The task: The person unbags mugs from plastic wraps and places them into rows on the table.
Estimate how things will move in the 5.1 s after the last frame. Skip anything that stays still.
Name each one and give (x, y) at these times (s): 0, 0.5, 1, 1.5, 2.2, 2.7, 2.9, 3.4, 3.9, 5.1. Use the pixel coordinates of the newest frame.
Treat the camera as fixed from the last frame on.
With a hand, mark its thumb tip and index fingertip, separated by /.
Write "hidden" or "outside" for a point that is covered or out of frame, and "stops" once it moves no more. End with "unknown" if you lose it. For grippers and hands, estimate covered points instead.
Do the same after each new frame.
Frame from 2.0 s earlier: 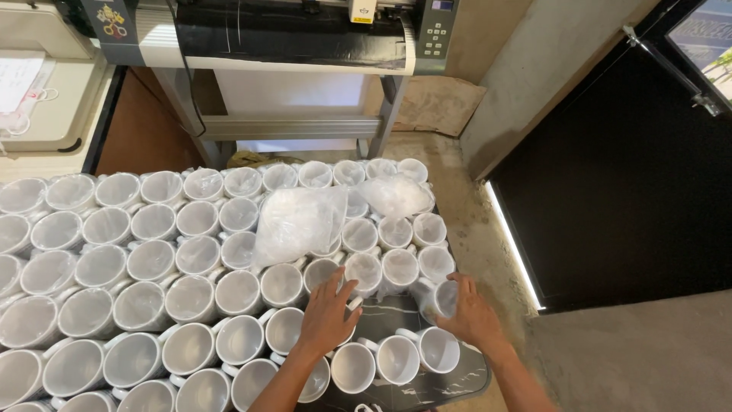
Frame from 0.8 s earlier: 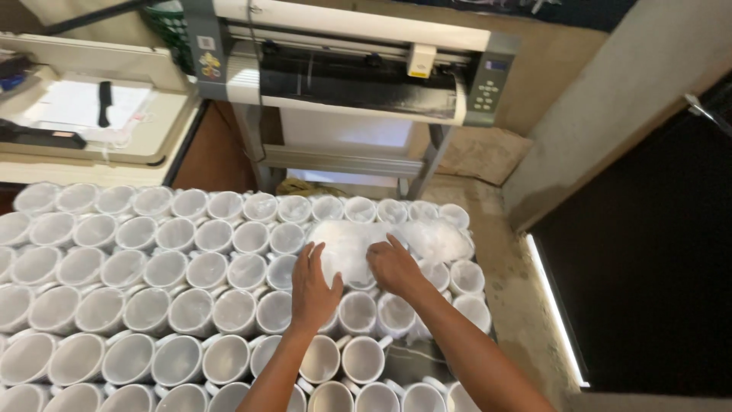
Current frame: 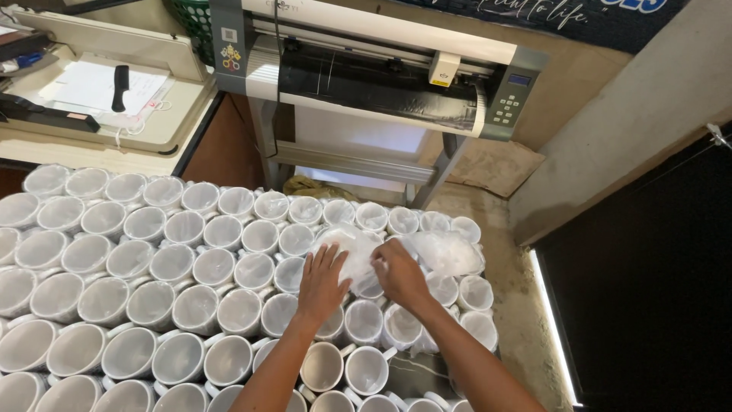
clear plastic bag: (368, 261) (404, 301) (422, 333) (431, 345) (417, 398) (416, 369) (413, 367) (419, 334) (413, 326) (417, 337)
left hand: (349, 281)/(345, 252) (392, 310)/(380, 271) (399, 326)/(399, 325) (399, 366)/(401, 340) (411, 370)/(410, 363) (385, 379)/(378, 364) (370, 360)/(373, 348) (414, 346)/(403, 322) (371, 320)/(392, 305) (360, 337)/(377, 297)
right hand: (373, 264)/(375, 258) (434, 300)/(435, 300) (460, 316)/(457, 315) (461, 338)/(463, 323) outside/(410, 374) outside outside (423, 368)/(441, 310) (431, 358)/(435, 315) (349, 396)/(358, 388)

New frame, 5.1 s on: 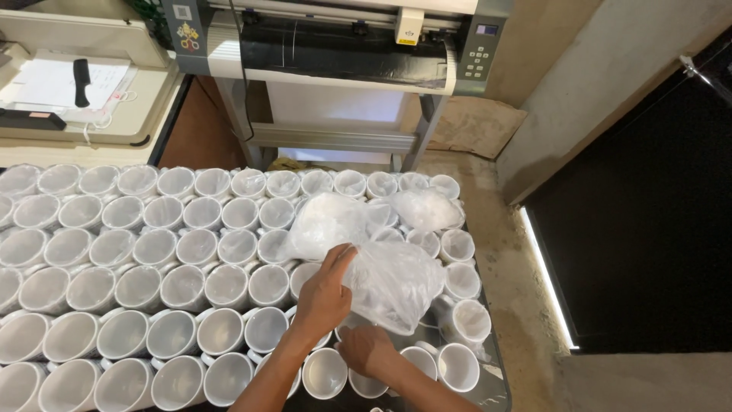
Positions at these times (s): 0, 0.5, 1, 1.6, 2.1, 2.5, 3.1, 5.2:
white mug with yellow logo: (352, 326) (362, 323) (435, 293) (409, 265) (426, 293) (440, 273) (442, 275) (370, 319)
clear plastic bag: (393, 282) (389, 273) (386, 257) (397, 264) (409, 251) (433, 270) (456, 283) (393, 316)
left hand: (340, 287)/(352, 249) (344, 282)/(351, 241) (344, 275)/(350, 233) (374, 280)/(377, 233) (369, 283)/(389, 230) (390, 304)/(404, 242) (492, 382)/(505, 321) (352, 281)/(376, 276)
right hand: (341, 348)/(350, 340) (347, 341)/(356, 342) (460, 307)/(449, 298) (416, 300)/(418, 278) (448, 315)/(441, 286) (440, 303)/(439, 277) (451, 307)/(444, 297) outside/(387, 402)

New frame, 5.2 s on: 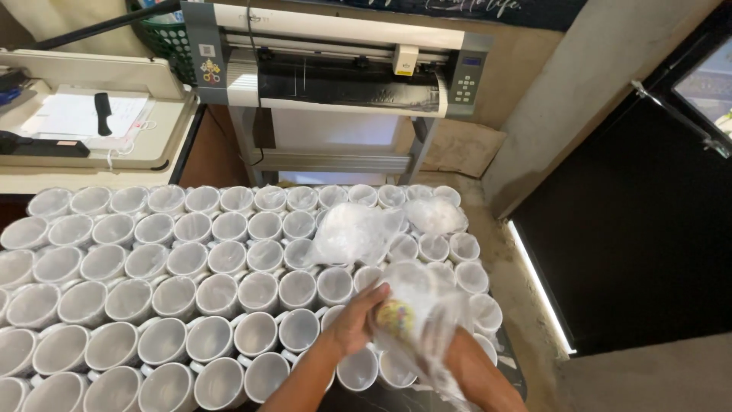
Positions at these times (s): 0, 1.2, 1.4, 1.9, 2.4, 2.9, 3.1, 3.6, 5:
white mug with yellow logo: (403, 317) (379, 302) (384, 300) (387, 298) (395, 308) (391, 305) (405, 310) (399, 314) (386, 305)
clear plastic bag: (419, 317) (393, 290) (399, 283) (391, 283) (397, 290) (405, 285) (408, 303) (403, 303) (394, 303)
left hand: (381, 286)/(399, 281) (349, 288)/(380, 276) (353, 286)/(383, 276) (352, 285)/(381, 275) (371, 294)/(401, 284) (361, 288)/(395, 280) (377, 289)/(407, 288) (371, 296)/(404, 292) (353, 288)/(385, 282)
right hand: outside/(420, 399) (456, 253)/(456, 245) (415, 337)/(416, 290) (436, 316)/(455, 247) (405, 272)/(415, 267) (434, 291)/(445, 234) (406, 319)/(408, 279) (461, 260)/(469, 228) (420, 308)/(420, 286)

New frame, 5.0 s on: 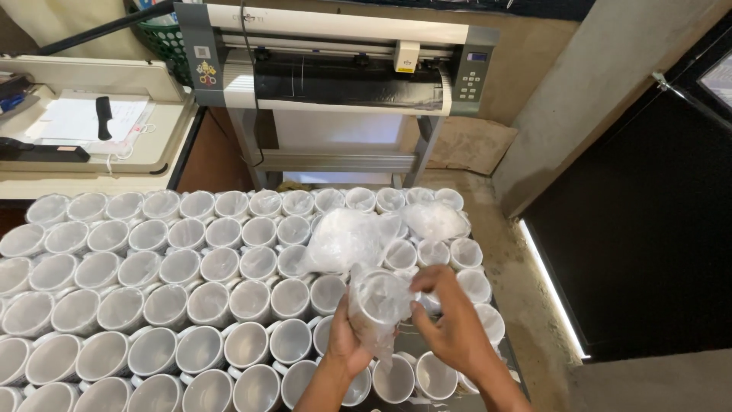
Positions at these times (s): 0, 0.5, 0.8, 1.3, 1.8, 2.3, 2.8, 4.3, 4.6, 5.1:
white mug with yellow logo: (376, 307) (385, 314) (383, 325) (444, 305) (447, 320) stops
clear plastic bag: (381, 307) (382, 315) (378, 318) (438, 300) (439, 318) (437, 323) (443, 324) stops
clear plastic bag: hidden hidden hidden hidden hidden hidden hidden (368, 259) (413, 252) (442, 286)
large bundle of plastic bags: (344, 239) (344, 239) (344, 239) (344, 239) (344, 239) (344, 239) (344, 239) (353, 252) (359, 241) (385, 235)
left hand: (345, 289)/(378, 283) (356, 292)/(381, 291) (354, 297)/(377, 301) (412, 305)/(408, 289) (395, 340)/(389, 324) (371, 323)/(368, 310) (332, 330)/(329, 312) (343, 278)/(341, 255) (352, 268)/(349, 244) (421, 283)/(403, 244)
right hand: (407, 312)/(406, 290) (399, 332)/(398, 313) (384, 361)/(392, 323) (445, 327)/(453, 277) (446, 341)/(435, 297) (433, 341)/(444, 301) (379, 321)/(385, 301) (391, 254)/(390, 253) (462, 253)/(459, 246) (481, 280)/(474, 273)

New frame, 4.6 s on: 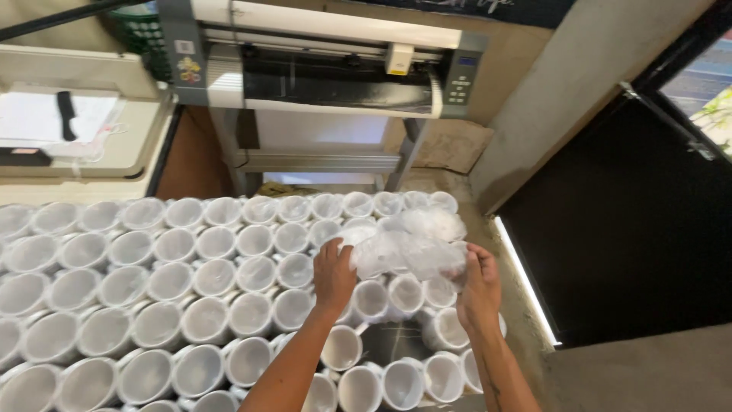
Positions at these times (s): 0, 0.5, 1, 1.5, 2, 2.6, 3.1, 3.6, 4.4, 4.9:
white mug with yellow logo: (341, 347) (341, 347) (341, 347) (341, 347) (341, 347) (341, 347) (341, 347) (341, 347) (388, 327) (349, 325)
clear plastic bag: (419, 254) (450, 288) (384, 286) (359, 300) (356, 334) (338, 277) (319, 276) (305, 286) (309, 298) (337, 278)
large bundle of plastic bags: (363, 244) (399, 238) stops
left hand: (355, 271)/(352, 248) (430, 285)/(410, 247) (342, 284)/(339, 280) (307, 313)/(308, 287) (330, 344)/(335, 335) (297, 323)/(297, 315) (281, 280)/(292, 249) (261, 307)/(267, 266) (271, 319)/(277, 272) (321, 330)/(326, 281)
right hand: (468, 255)/(464, 248) (487, 281)/(480, 274) (432, 256)/(428, 246) (383, 264)/(373, 276) (362, 283)/(366, 292) (342, 285)/(360, 245) (336, 322)/(346, 250) (365, 327)/(373, 306) (414, 310)/(416, 307) (382, 314)/(376, 291)

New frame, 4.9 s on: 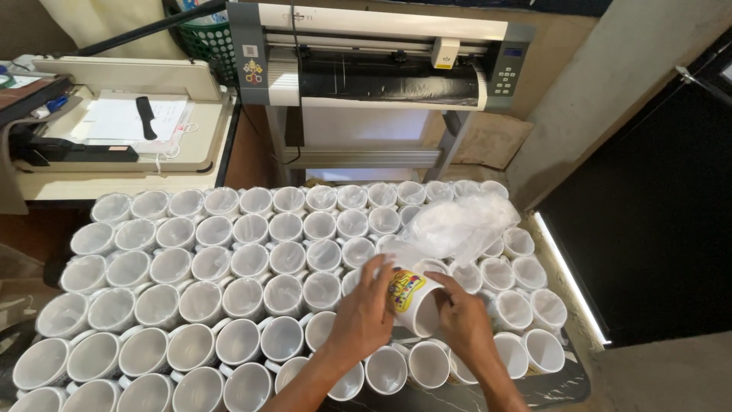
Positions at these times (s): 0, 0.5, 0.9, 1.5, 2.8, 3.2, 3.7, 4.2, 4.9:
white mug with yellow logo: (415, 300) (432, 258) (436, 262) (399, 263) (432, 255) (411, 285) (404, 285) (380, 297) (369, 287)
clear plastic bag: (399, 259) (414, 258) (424, 263) (416, 245) (447, 259) (439, 277) (429, 278) (394, 286) (379, 278)
left hand: (385, 307)/(390, 260) (410, 326)/(430, 294) (416, 333)/(425, 321) (460, 287)/(463, 279) (433, 321)/(431, 320) (378, 254)/(385, 257) (362, 261)/(373, 255) (356, 269)/(388, 268) (341, 271)/(372, 265)
right hand: (439, 294)/(431, 274) (438, 276)/(438, 260) (447, 277)/(456, 263) (428, 288)/(424, 267) (447, 271)/(451, 238) (440, 289)/(434, 264) (439, 278)/(429, 259) (400, 255)/(410, 216) (390, 275)/(402, 259)

